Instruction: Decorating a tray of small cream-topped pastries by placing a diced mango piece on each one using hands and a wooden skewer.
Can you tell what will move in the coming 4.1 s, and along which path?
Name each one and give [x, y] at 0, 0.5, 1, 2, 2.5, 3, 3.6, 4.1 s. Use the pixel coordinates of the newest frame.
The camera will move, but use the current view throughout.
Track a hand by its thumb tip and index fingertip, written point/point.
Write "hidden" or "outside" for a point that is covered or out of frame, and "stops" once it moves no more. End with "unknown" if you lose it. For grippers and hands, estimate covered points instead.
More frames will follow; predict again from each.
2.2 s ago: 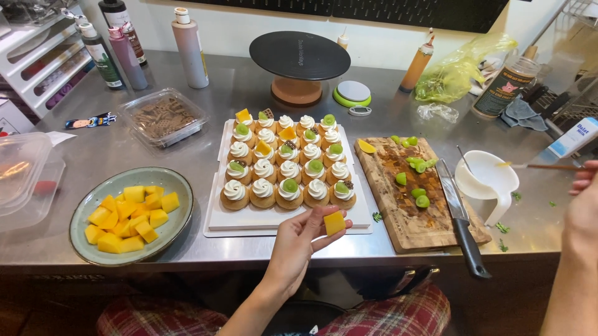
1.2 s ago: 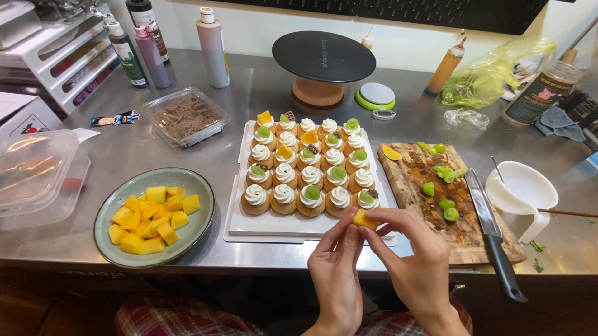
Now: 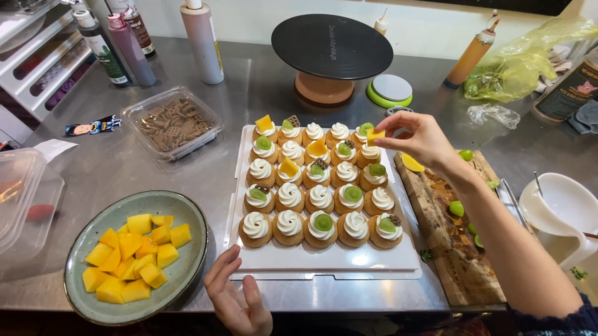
wooden-handled glazing brush: [591, 235] [591, 235] [591, 235] [591, 235] [591, 235] [591, 235] outside hidden
diced mango piece: [376, 136] [352, 161] [372, 124] [339, 126] stops
black-handled kitchen knife: [513, 205] [513, 205] [513, 205] [498, 183] [493, 173] [514, 256] stops
left hand: [246, 279]/[237, 263] [244, 276]/[236, 264] [241, 273]/[232, 263] [219, 303]/[226, 277] unknown
right hand: [372, 146]/[374, 136] [354, 167]/[353, 158] [370, 132]/[373, 122] [341, 131]/[341, 126] [347, 118]/[344, 99] outside outside unknown

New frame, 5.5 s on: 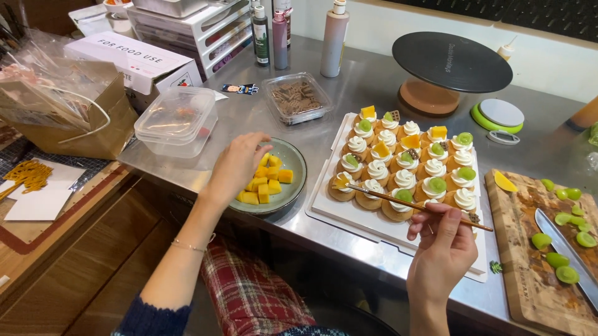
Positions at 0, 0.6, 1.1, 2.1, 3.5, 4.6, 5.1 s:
wooden-handled glazing brush: [413, 205] [388, 191] [400, 193] [460, 215] [447, 178] [506, 232] [431, 178]
diced mango piece: hidden [270, 153] [273, 146] [373, 221] [369, 231] [374, 227] [386, 245]
left hand: [272, 153]/[268, 148] [270, 162]/[264, 147] [281, 154]/[276, 147] [375, 239]/[386, 210] [390, 253]/[394, 227] [393, 248]/[402, 220] [406, 270]/[409, 253]
right hand: [454, 208]/[429, 206] [420, 189]/[395, 189] [439, 194]/[413, 193] [518, 208]/[482, 216] [476, 146]/[455, 170] [555, 226]/[515, 228] [436, 152]/[430, 176]

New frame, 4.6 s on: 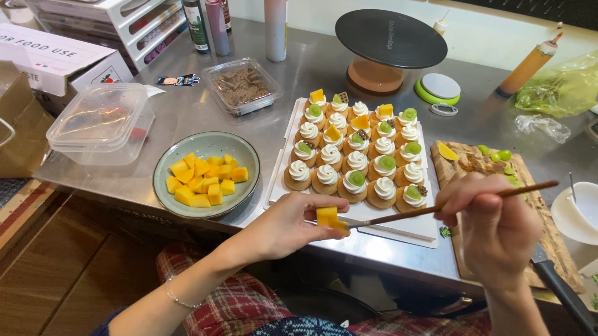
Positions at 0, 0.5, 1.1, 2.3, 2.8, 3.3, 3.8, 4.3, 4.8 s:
wooden-handled glazing brush: [444, 207] [369, 163] outside outside stops
diced mango piece: [327, 217] [339, 233] [367, 220] [382, 220] [362, 152] [356, 158] stops
left hand: [346, 235]/[354, 204] [360, 256]/[364, 236] [391, 243]/[398, 213] [399, 241]/[403, 175] [310, 190]/[294, 162] [281, 182]/[269, 161] [175, 166]/[177, 155] [178, 177]/[186, 158] [178, 164]/[177, 151]
right hand: [485, 196]/[452, 201] [373, 135]/[371, 161] outside [387, 228]/[387, 214] [363, 157]/[364, 149] [359, 161]/[357, 155] [418, 171]/[408, 161] [258, 194]/[251, 182] [273, 195]/[265, 184]

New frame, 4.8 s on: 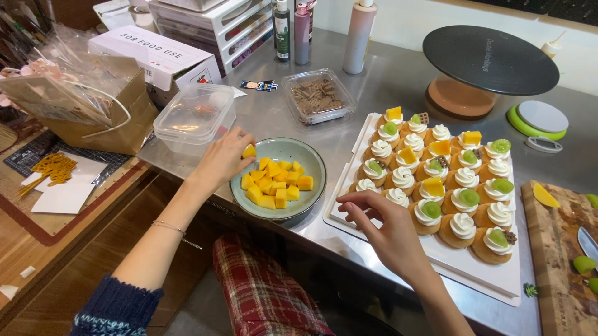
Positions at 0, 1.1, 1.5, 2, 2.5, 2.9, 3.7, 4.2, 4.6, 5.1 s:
wooden-handled glazing brush: outside outside outside outside outside [521, 246] [563, 238] [512, 226] outside outside
diced mango piece: [249, 151] [509, 252] [510, 274] [460, 263] [397, 255] [396, 268] [443, 281] [448, 282] [447, 271] [457, 264]
left hand: [253, 162]/[254, 150] [500, 270]/[488, 231] [509, 272]/[509, 255] [475, 277]/[472, 254] [410, 273]/[407, 245] [410, 292]/[411, 255] [458, 309]/[454, 273] [462, 302]/[457, 277] [464, 300]/[457, 263] [466, 283]/[467, 253]
right hand: [346, 211]/[339, 198] [494, 268]/[524, 260] outside outside unknown

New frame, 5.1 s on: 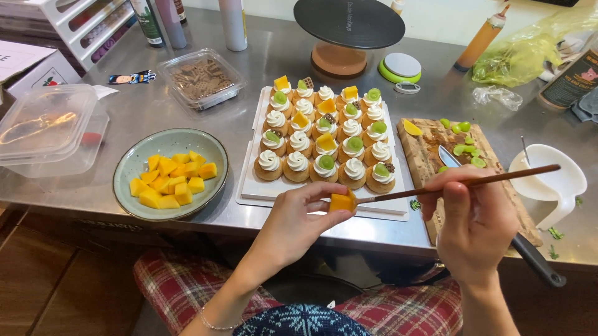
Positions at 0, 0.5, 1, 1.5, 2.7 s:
wooden-handled glazing brush: [453, 184] [454, 165] outside [562, 181] [562, 181]
diced mango piece: [342, 203] [349, 211] [357, 209] [362, 215] [299, 144]
left hand: [350, 216]/[350, 191] [360, 226]/[362, 199] [366, 219]/[366, 191] [367, 226]/[364, 185] [249, 170]/[239, 155]
right hand: [459, 182]/[440, 183] [474, 148]/[456, 161] outside [450, 211]/[437, 193] [297, 148]/[298, 133]

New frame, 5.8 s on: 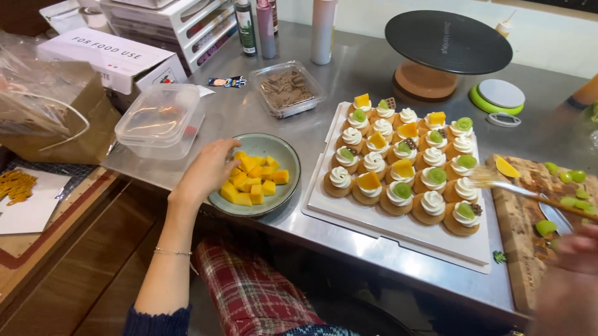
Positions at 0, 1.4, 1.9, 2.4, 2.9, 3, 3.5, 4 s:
wooden-handled glazing brush: [547, 201] [473, 244] [497, 254] [509, 260] [496, 191] [538, 199] outside outside
diced mango piece: hidden [368, 188] [377, 194] [382, 203] [389, 213] [390, 209] [423, 222] [466, 241]
left hand: [238, 163]/[240, 146] [359, 192]/[368, 179] [376, 200]/[382, 183] [380, 211]/[379, 187] [402, 226]/[399, 202] [397, 217]/[396, 197] [424, 223]/[432, 212] [464, 245]/[466, 228]
right hand: outside [486, 246]/[468, 238] [524, 258]/[497, 251] [527, 254]/[501, 253] [459, 173]/[466, 176] [511, 177]/[506, 178] outside outside

